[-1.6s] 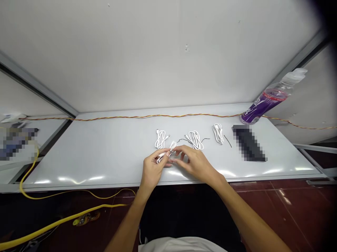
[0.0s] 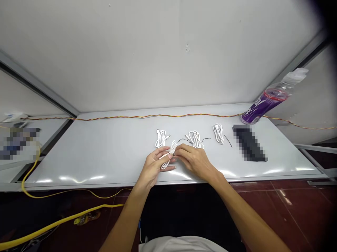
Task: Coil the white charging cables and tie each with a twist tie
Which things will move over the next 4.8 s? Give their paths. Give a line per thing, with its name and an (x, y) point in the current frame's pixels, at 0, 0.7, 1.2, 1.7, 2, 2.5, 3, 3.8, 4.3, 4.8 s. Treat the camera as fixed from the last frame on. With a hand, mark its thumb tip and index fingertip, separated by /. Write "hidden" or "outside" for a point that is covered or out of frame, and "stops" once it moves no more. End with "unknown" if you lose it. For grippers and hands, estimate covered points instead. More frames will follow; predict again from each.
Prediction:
white charging cable: (170, 155) (171, 159) (170, 157) (170, 157) (171, 157) (171, 155) (174, 161) (175, 156) (177, 160) (175, 159)
left hand: (173, 154)/(170, 148) (173, 155)/(177, 152) (173, 154)/(175, 150) (175, 154)/(176, 153) (176, 155)/(176, 153) (173, 154)/(174, 149) (171, 161)/(179, 158) (174, 162)/(174, 163) (168, 157)/(169, 144) (174, 162)/(177, 159)
right hand: (180, 154)/(176, 157) (181, 156)/(175, 160) (178, 157)/(178, 159) (180, 156)/(177, 157) (180, 156)/(178, 159) (177, 156)/(176, 162) (178, 158)/(180, 164) (179, 162)/(180, 167) (181, 158)/(182, 163) (181, 163)/(180, 168)

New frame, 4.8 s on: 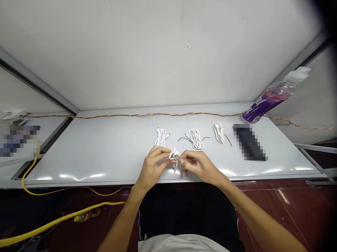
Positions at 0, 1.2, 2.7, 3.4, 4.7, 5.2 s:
white charging cable: (174, 157) (174, 161) (170, 153) (171, 153) (132, 132) (129, 132)
black twist tie: (176, 158) hidden (169, 158) (170, 155) (132, 132) (130, 133)
left hand: (174, 160)/(177, 158) (175, 163)/(181, 153) (167, 162)/(169, 149) (170, 157)/(171, 145) (134, 139)/(128, 134) (164, 141)/(158, 134)
right hand: (180, 162)/(180, 166) (180, 162)/(182, 167) (174, 158)/(173, 150) (177, 151)/(173, 141) (190, 147)/(184, 142) (172, 145)/(168, 144)

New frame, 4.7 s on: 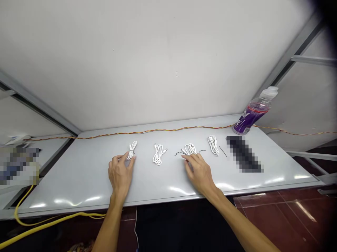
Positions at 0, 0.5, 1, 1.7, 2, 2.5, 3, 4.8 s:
white charging cable: (158, 154) (158, 153) (159, 158) (166, 164) (165, 168) (162, 176) (164, 177) (179, 194)
left hand: (133, 157)/(128, 152) (162, 157)/(156, 150) (151, 152)/(151, 155) (162, 162)/(160, 161) (158, 159)/(152, 160) (155, 157)/(150, 156) (145, 153)/(141, 154) (101, 163)/(100, 159)
right hand: (187, 161)/(181, 157) (170, 161)/(167, 160) (171, 160)/(169, 162) (178, 159)/(175, 147) (169, 164)/(173, 154) (164, 172)/(164, 165) (191, 168)/(185, 161) (294, 147)/(298, 141)

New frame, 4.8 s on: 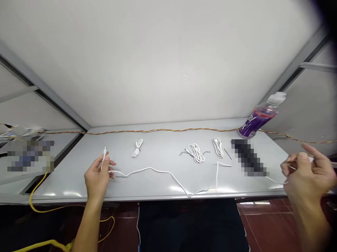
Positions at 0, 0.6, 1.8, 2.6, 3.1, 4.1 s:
white charging cable: (185, 189) (188, 189) (190, 187) (185, 159) (202, 188) (189, 190)
left hand: (111, 157)/(109, 153) (126, 165)/(128, 165) (143, 172)/(140, 167) (201, 166)/(203, 158) (215, 201)/(210, 186) (191, 193)/(190, 188)
right hand: (301, 151)/(306, 146) (247, 168)/(256, 155) (234, 170)/(230, 168) (227, 159)/(217, 160) (232, 153)/(226, 155) (209, 198)/(207, 205)

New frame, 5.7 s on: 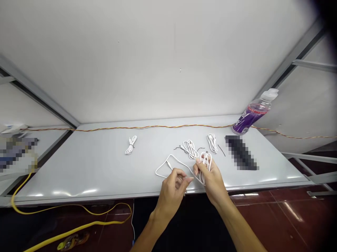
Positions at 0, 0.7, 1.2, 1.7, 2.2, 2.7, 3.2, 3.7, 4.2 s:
white charging cable: (200, 167) (198, 171) (202, 166) (211, 166) (206, 178) (194, 174) (195, 174) (199, 177) (198, 171)
left hand: (192, 180)/(191, 179) (200, 180)/(202, 174) (182, 168)/(175, 153) (195, 181)/(197, 186) (191, 174)/(195, 171) (186, 173)/(191, 162) (191, 175)/(189, 156) (185, 180)/(195, 184) (193, 180)/(192, 168)
right hand: (197, 158)/(198, 159) (199, 170)/(195, 161) (207, 162)/(198, 164) (208, 154)/(207, 151) (219, 172)/(216, 160) (197, 169)/(194, 165) (192, 166)/(187, 165) (196, 173)/(195, 176) (195, 161)/(193, 159)

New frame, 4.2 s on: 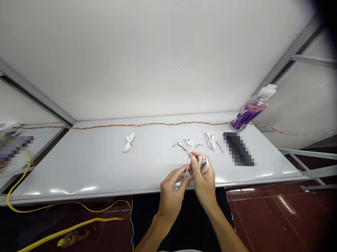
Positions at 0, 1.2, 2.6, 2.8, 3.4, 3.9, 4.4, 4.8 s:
white charging cable: (195, 168) (186, 167) (166, 152) (166, 152) (163, 153) (162, 160) (167, 175) (166, 174)
black twist tie: (176, 145) (176, 145) (162, 156) (161, 156) (156, 157) (155, 158) hidden hidden
left hand: (191, 177)/(190, 165) (184, 173)/(191, 172) (162, 160)/(164, 150) (161, 160)/(166, 152) (158, 155)/(164, 155) (155, 157)/(161, 163) (161, 164)/(163, 174) (163, 166)/(162, 165)
right hand: (193, 158)/(191, 156) (182, 162)/(179, 160) (165, 159)/(164, 160) (164, 158)/(161, 158) (164, 164)/(159, 161) (162, 164)/(160, 166) (172, 172)/(159, 166) (171, 173)/(159, 170)

